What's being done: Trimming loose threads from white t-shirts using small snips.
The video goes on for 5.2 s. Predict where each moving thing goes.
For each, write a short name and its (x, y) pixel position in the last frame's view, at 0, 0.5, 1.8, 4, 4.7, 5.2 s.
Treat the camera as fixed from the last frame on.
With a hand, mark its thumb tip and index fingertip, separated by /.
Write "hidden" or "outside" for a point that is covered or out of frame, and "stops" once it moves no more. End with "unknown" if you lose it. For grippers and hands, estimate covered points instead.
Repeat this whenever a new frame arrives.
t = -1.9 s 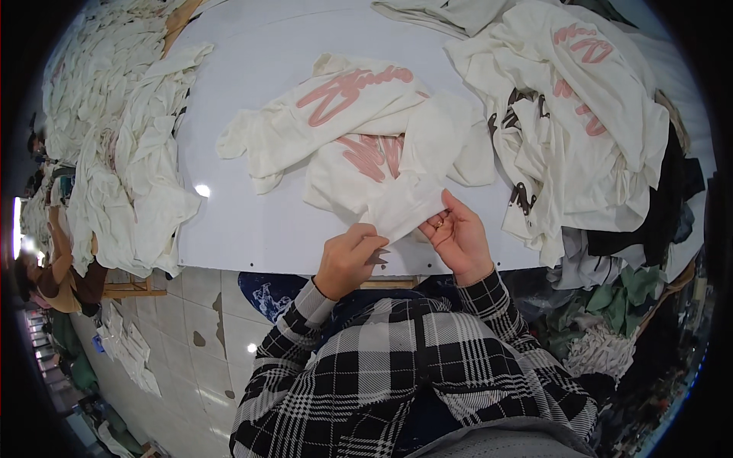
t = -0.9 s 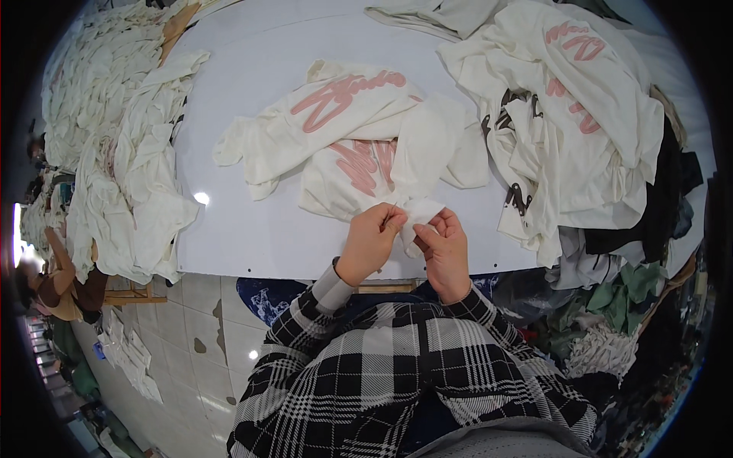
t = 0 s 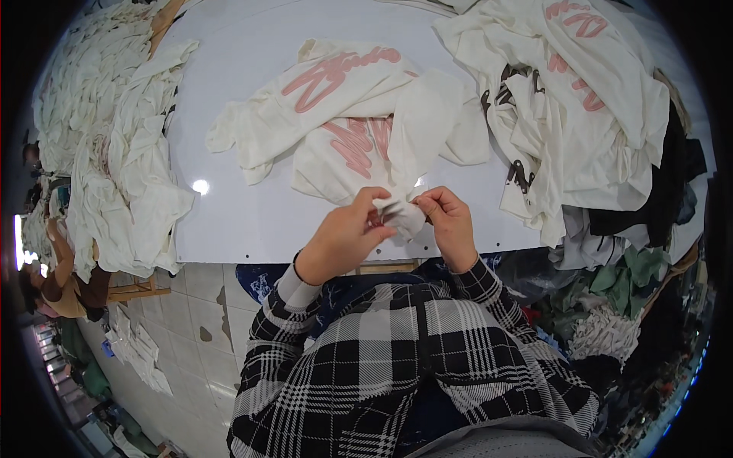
white t-shirt with pink lettering: (357, 112) (354, 116) (348, 121) (357, 126) (345, 134) (348, 135)
small metal thread snips: (387, 212) (400, 218) (318, 204) (172, 208) hidden hidden
left hand: (392, 226)/(384, 197) (403, 229)/(393, 208) (322, 204)/(318, 192) (203, 201)/(200, 199) (277, 220)/(273, 221) (361, 246)/(362, 231)
right hand: (422, 198)/(417, 201) (423, 199)/(418, 201) (471, 177)/(474, 164) unknown

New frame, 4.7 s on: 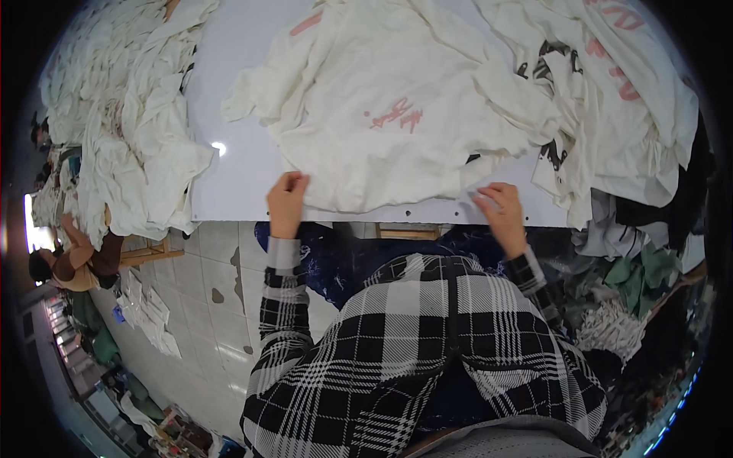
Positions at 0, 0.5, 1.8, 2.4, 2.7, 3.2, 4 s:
small metal thread snips: hidden hidden (360, 178) (423, 166) (411, 163) (391, 158) (404, 170)
left hand: (305, 177)/(300, 177) (395, 207)/(397, 191) (393, 194)/(387, 204) (441, 176)/(424, 184) (421, 177)/(413, 174) (403, 142)/(412, 144) (417, 149)/(425, 154)
right hand: (478, 201)/(483, 190) (455, 198)/(466, 191) (453, 169)/(440, 160) (436, 202)/(429, 198) (439, 200)/(439, 194) (500, 170)/(507, 151) (499, 157)/(478, 145)

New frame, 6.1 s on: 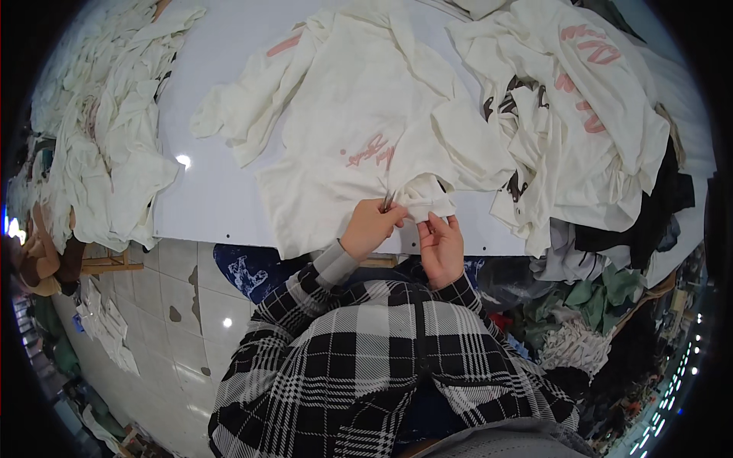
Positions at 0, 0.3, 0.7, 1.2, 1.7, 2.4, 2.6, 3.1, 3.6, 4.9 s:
small metal thread snips: (387, 203) (380, 203) (389, 208) (400, 214) (414, 213) (405, 207) (384, 196) (372, 184) (361, 185) (406, 208)
left hand: (405, 208)/(401, 216) (399, 213)/(397, 221) (400, 221)/(397, 226) (399, 226)/(394, 204) (410, 224)/(406, 207) (408, 216)/(399, 192) (402, 198)/(391, 184) (392, 195)/(386, 183) (380, 196)/(378, 183) (404, 217)/(397, 198)
right hand: (432, 213)/(440, 200) (425, 234)/(446, 215) (409, 219)/(404, 207) (426, 203)/(418, 200) (432, 205)/(424, 202) (434, 210)/(428, 208) (412, 238)/(409, 234) (424, 222)/(431, 205) (437, 201)/(432, 196) (420, 197)/(415, 199)

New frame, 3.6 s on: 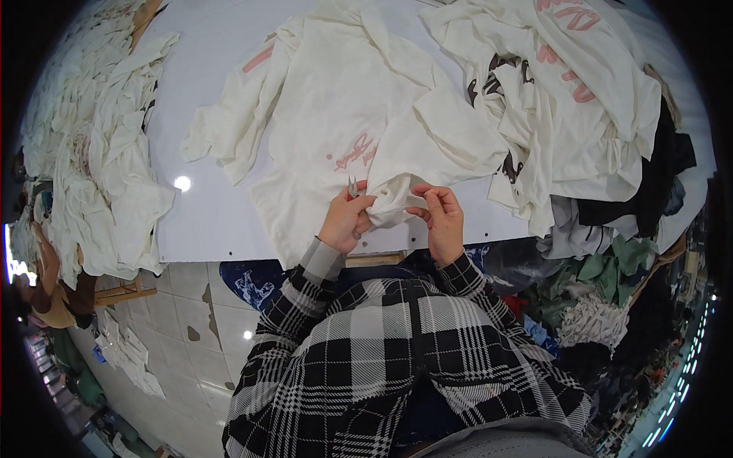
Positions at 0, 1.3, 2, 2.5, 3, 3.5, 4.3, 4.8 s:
small metal thread snips: (353, 189) (399, 207) (362, 200) (441, 192) (413, 178) (408, 182) (398, 180) (422, 199)
left hand: (372, 197)/(370, 184) (397, 216)/(388, 197) (373, 217)/(365, 195) (445, 199)/(448, 193) (428, 177)/(434, 175) (424, 175)/(431, 174) (417, 173)/(425, 172) (423, 217)/(415, 190)
right hand: (430, 195)/(424, 191) (412, 193)/(408, 196) (428, 251)/(430, 251) (457, 191)/(462, 174) (460, 193)/(462, 183) (436, 193)/(435, 188) (442, 185)/(438, 185) (445, 182)/(438, 182)

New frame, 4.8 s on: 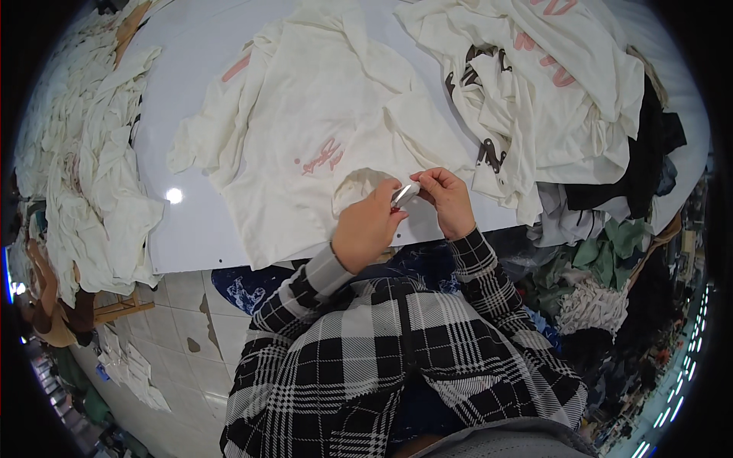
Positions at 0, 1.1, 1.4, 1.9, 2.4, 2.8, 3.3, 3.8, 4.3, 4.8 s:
small metal thread snips: (401, 195) (373, 180) (372, 180) (380, 181) (387, 181) (388, 181) hidden hidden hidden hidden
left hand: (403, 212)/(393, 186) (396, 184)/(381, 160) (391, 185)/(378, 160) (357, 205)/(350, 192) (407, 193)/(396, 188) (408, 193)/(399, 186) (346, 210)/(333, 198) (319, 172)/(325, 166) (330, 174)/(329, 170) (371, 190)/(368, 181)
right hand: (424, 175)/(418, 177) (441, 202)/(431, 203) (422, 200)/(414, 204) (424, 216)/(434, 205) (425, 203)/(423, 198) (423, 201)/(428, 191) (418, 201)/(432, 184) (437, 176)/(422, 172) (425, 172)/(408, 165) (392, 188)/(381, 174)

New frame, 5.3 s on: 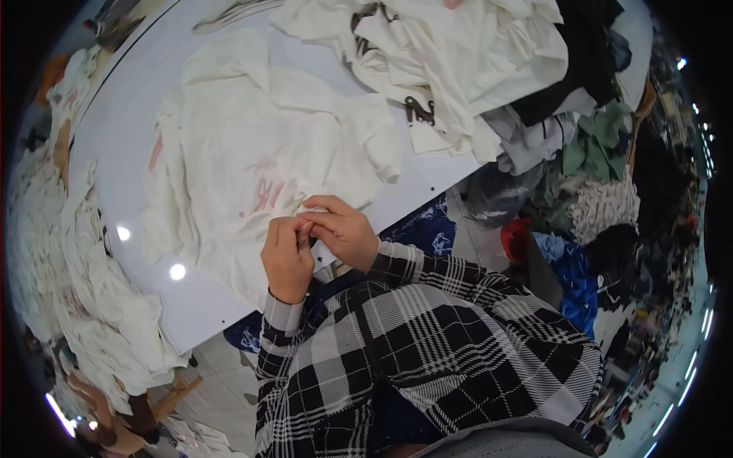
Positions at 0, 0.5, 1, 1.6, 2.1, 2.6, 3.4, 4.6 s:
white t-shirt with pink lettering: (250, 166) (248, 160) (245, 168) (242, 171) (241, 172) (257, 163) (274, 150) (239, 169)
small metal thread snips: (302, 239) (286, 232) (318, 218) (312, 219) (308, 219) (285, 233) (293, 213) (288, 231)
left hand: (306, 225)/(302, 223) (305, 234)/(287, 206) (322, 230)/(308, 214) (327, 237)/(313, 221) (313, 232)/(296, 213) (308, 234)/(290, 214) (312, 204)/(289, 187) (301, 215)/(293, 209)
right hand: (314, 228)/(303, 215) (329, 196)/(325, 197) (331, 193)/(330, 197) (330, 197)/(328, 199) (334, 197)/(332, 199) (329, 209)/(328, 208) (328, 213)/(328, 209) (326, 211)/(317, 200)

